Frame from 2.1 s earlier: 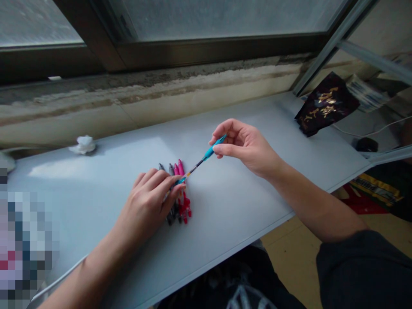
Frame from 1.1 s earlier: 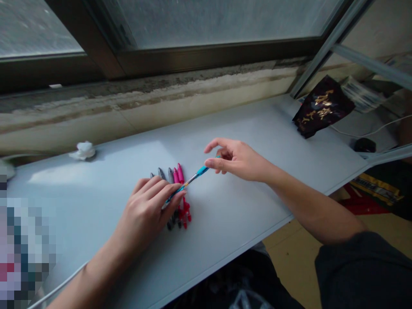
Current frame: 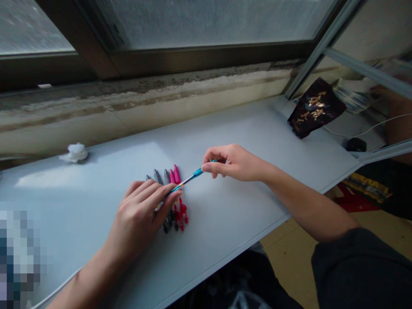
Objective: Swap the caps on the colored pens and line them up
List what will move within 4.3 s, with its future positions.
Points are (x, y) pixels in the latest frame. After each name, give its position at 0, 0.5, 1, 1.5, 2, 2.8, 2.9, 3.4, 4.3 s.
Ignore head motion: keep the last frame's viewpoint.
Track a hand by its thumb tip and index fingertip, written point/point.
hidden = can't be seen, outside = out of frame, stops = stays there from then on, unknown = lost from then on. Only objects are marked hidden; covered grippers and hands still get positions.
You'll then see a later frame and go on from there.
turquoise pen: (185, 181) (188, 181) (197, 182) (198, 189) (202, 182) (203, 177) (205, 180) stops
left hand: (177, 193)/(178, 191) (180, 195)/(180, 192) (192, 218)/(209, 196) (199, 220)/(210, 222) (202, 211)/(211, 210) (208, 209)/(216, 207) (210, 210)/(218, 206) (207, 210)/(218, 207) (205, 213)/(218, 214)
right hand: (198, 171)/(212, 175) (193, 166)/(213, 174) (190, 176)/(196, 171) (184, 189)/(195, 185) (189, 174)/(197, 175) (192, 173)/(191, 163) (192, 173)/(192, 164) (192, 174)/(193, 166) (192, 179)/(195, 174)

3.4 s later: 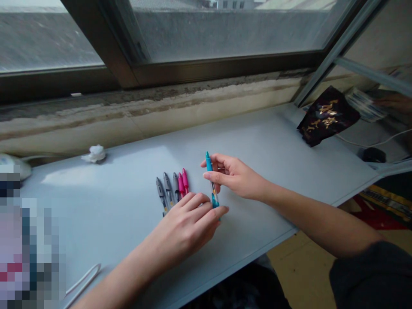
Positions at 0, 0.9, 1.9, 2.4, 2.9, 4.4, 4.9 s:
turquoise pen: (212, 185) (212, 187) (225, 185) (225, 184) (228, 185) stops
pink pen: (187, 186) (187, 186) (187, 186) (189, 192) (207, 195) (200, 184) (202, 183)
left hand: (214, 215)/(225, 213) (212, 218)/(224, 220) (195, 196)/(184, 200) (193, 195)/(182, 205) (203, 205)/(204, 209) (189, 196)/(192, 200) (191, 196)/(195, 198)
right hand: (200, 178)/(201, 170) (200, 182)/(203, 178) (213, 177)/(213, 168) (208, 183)/(213, 180) (199, 181)/(230, 194) (210, 175)/(217, 173) (211, 171)/(215, 166)

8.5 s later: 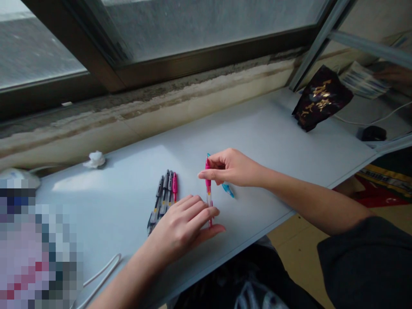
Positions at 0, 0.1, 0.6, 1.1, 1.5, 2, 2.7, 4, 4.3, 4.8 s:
pink pen: (209, 192) (209, 193) (208, 192) (210, 189) (209, 186) (215, 175) (221, 178) (218, 185) stops
pink pen: (175, 190) (175, 190) (175, 190) (175, 190) (175, 190) (175, 190) (179, 202) (193, 196) (199, 186) (207, 195)
left hand: (224, 226)/(219, 216) (224, 225)/(219, 214) (219, 221)/(218, 212) (219, 222)/(221, 211) (216, 217)/(220, 213) (200, 197)/(198, 187) (185, 189)/(177, 191) (200, 197)/(198, 187) (197, 194)/(199, 186) (198, 204)/(203, 215)
right hand: (190, 183)/(210, 182) (191, 184)/(210, 182) (192, 181)/(210, 180) (193, 178)/(211, 180) (195, 176)/(212, 178) (204, 163)/(219, 167) (204, 172)/(216, 165) (189, 184)/(219, 192) (191, 171)/(223, 183) (198, 198)/(224, 188)

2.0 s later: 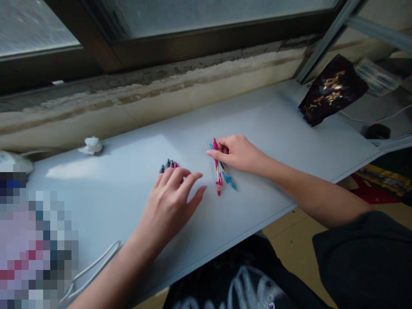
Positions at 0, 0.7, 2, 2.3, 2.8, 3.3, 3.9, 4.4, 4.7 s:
pink pen: (217, 167) (222, 169) (222, 175) stops
pink pen: (176, 166) (179, 192) (196, 186) (202, 175) (211, 185) (196, 176) (195, 175) (195, 172) (198, 171)
left hand: (200, 188)/(199, 178) (185, 180)/(176, 181) (201, 188)/(200, 178) (198, 184)/(200, 176) (200, 194)/(204, 206) (190, 184)/(196, 191) (190, 183)/(194, 187) (192, 183)/(191, 180) (195, 183)/(195, 186)
right hand: (205, 154)/(221, 158) (205, 164)/(217, 157) (192, 173)/(221, 183) (194, 160)/(226, 175) (202, 188)/(228, 179) (203, 171)/(207, 158) (205, 164)/(210, 157) (203, 162)/(211, 157) (208, 155)/(206, 145)

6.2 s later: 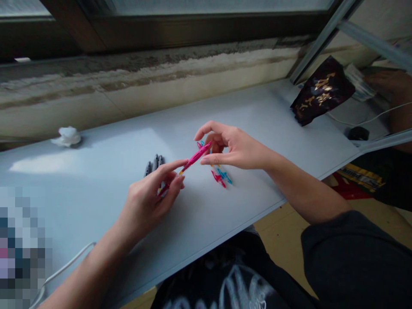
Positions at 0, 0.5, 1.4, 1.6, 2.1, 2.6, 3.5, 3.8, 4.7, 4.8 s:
pink pen: (183, 171) (184, 171) (186, 171) (188, 174) (200, 188) (201, 181) (200, 178) (199, 176) stops
left hand: (182, 180)/(188, 166) (179, 178)/(186, 168) (181, 178)/(187, 171) (184, 183)/(190, 167) (210, 224)/(209, 213) (209, 213)/(213, 204) (209, 209)/(212, 199) (207, 207)/(210, 202) (208, 206)/(210, 200) (208, 205)/(210, 198)
right hand: (195, 165)/(201, 153) (201, 154)/(213, 158) (196, 154)/(212, 162) (194, 153)/(218, 163) (187, 165)/(206, 165) (188, 164)/(205, 162) (190, 162)/(204, 163) (188, 172)/(204, 172) (188, 170)/(200, 169) (188, 168)/(200, 168)

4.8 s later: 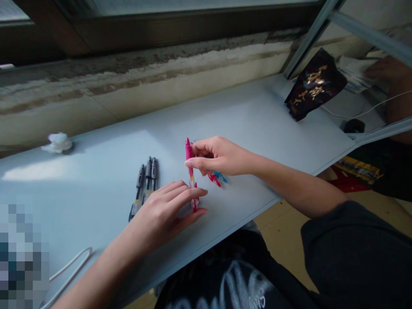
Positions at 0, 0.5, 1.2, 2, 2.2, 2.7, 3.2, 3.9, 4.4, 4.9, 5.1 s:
pink pen: (191, 175) (191, 176) (193, 173) (205, 169) (208, 175) stops
black and gray pen: (154, 179) (154, 179) (154, 179) (158, 188) (167, 188) (185, 178) (188, 187) (179, 176) stops
left hand: (202, 206)/(205, 198) (201, 206)/(205, 197) (203, 206)/(207, 186) (161, 173)/(159, 168) (171, 180)/(167, 171) (184, 188)/(182, 180) (181, 191)/(188, 198) (175, 183)/(179, 185) stops
right hand: (179, 170)/(193, 169) (178, 170)/(194, 169) (185, 162)/(199, 164) (193, 162)/(194, 154) (181, 171)/(195, 168) (176, 169)/(208, 173) (186, 186)/(213, 179) (191, 165)/(194, 165) (195, 168)/(193, 166) (192, 160)/(191, 153) (191, 165)/(190, 157)

